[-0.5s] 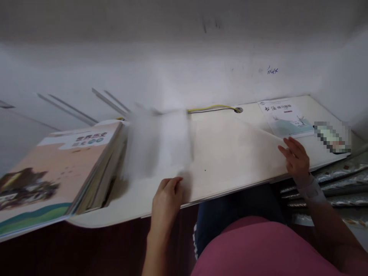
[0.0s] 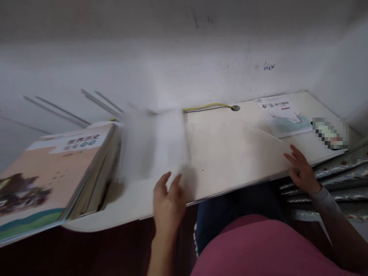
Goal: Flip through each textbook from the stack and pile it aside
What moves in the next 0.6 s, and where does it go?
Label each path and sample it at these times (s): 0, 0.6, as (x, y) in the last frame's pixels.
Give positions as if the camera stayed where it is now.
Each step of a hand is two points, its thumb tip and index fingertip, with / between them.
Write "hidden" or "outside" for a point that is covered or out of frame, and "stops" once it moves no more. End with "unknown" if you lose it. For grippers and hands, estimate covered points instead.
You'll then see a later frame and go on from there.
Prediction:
left hand: (181, 186)/(183, 175) (215, 179)/(209, 162)
right hand: (292, 166)/(286, 154) (277, 130)/(270, 120)

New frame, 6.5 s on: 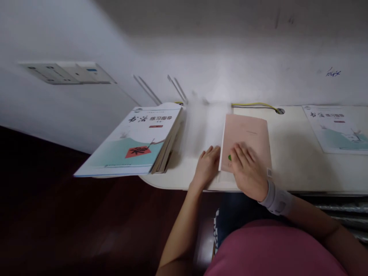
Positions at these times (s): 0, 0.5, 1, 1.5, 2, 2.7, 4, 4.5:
peach world history textbook: (246, 144) (244, 148) (241, 148) (241, 148) (238, 148) (235, 149) (246, 146) (245, 149)
right hand: (236, 166)/(229, 150) (224, 173)/(220, 161) (221, 172)/(216, 161) (248, 168)/(246, 150) (277, 164)/(281, 150) (278, 164)/(281, 150) (278, 163)/(275, 147) (302, 171)/(299, 159)

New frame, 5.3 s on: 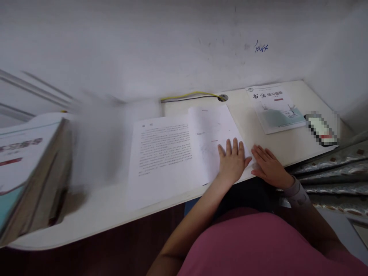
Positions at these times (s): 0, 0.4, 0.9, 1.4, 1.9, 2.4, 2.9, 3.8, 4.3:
peach world history textbook: (187, 155) (190, 153) (191, 153) (191, 154) (192, 155) (191, 151) (191, 154) (194, 154) (196, 154)
left hand: (250, 157)/(241, 142) (252, 162)/(244, 146) (248, 163)/(243, 148) (235, 125)/(234, 114) (233, 119)/(231, 109) (237, 149)/(231, 131) (241, 166)/(236, 148) unknown
right hand: (251, 172)/(251, 150) (249, 173)/(250, 151) (249, 174)/(248, 154) (248, 173)/(247, 155) (247, 174)/(246, 156) (248, 173)/(246, 156) (254, 158)/(251, 143) stops

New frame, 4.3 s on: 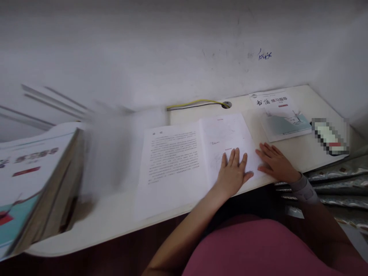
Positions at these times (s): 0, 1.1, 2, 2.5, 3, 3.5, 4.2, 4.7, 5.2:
peach world history textbook: (200, 163) (205, 162) (206, 160) (208, 160) (208, 158) (211, 157) (213, 156) stops

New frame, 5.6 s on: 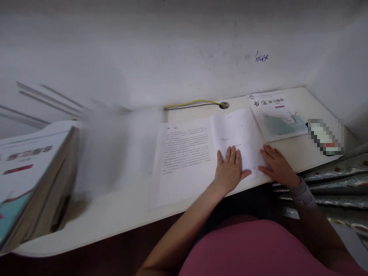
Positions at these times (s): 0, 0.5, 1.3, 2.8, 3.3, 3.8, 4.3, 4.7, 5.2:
peach world history textbook: (213, 155) (211, 154) (199, 161) (210, 162) (209, 161) stops
left hand: (250, 170)/(239, 151) (194, 164)/(176, 152) (148, 176)/(141, 167) (146, 175)/(144, 168) (146, 175)/(144, 167) (147, 175)/(145, 166) (148, 175)/(142, 166) (155, 181)/(160, 168) (158, 172)/(154, 163)
right hand: (259, 167)/(259, 150) (262, 168)/(262, 151) (226, 181)/(225, 164) unknown

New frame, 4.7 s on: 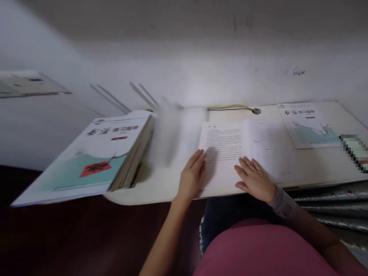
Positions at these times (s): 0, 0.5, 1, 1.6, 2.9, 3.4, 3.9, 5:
peach world history textbook: (243, 153) (242, 153) (246, 151) (270, 153) (269, 153) (268, 152) (267, 150) (253, 150)
left hand: (201, 163)/(204, 154) (202, 157)/(198, 149) (233, 133)/(235, 132) (278, 149)/(278, 144) (246, 167)/(241, 154) (249, 166)/(244, 153) (229, 166)/(221, 153) (220, 167)/(225, 156)
right hand: (236, 184)/(234, 167) (237, 183)/(235, 166) (256, 162)/(247, 147) (287, 150)/(282, 141) (294, 156)/(291, 144) (280, 159)/(275, 142) (240, 173)/(235, 158) (239, 151)/(234, 140)

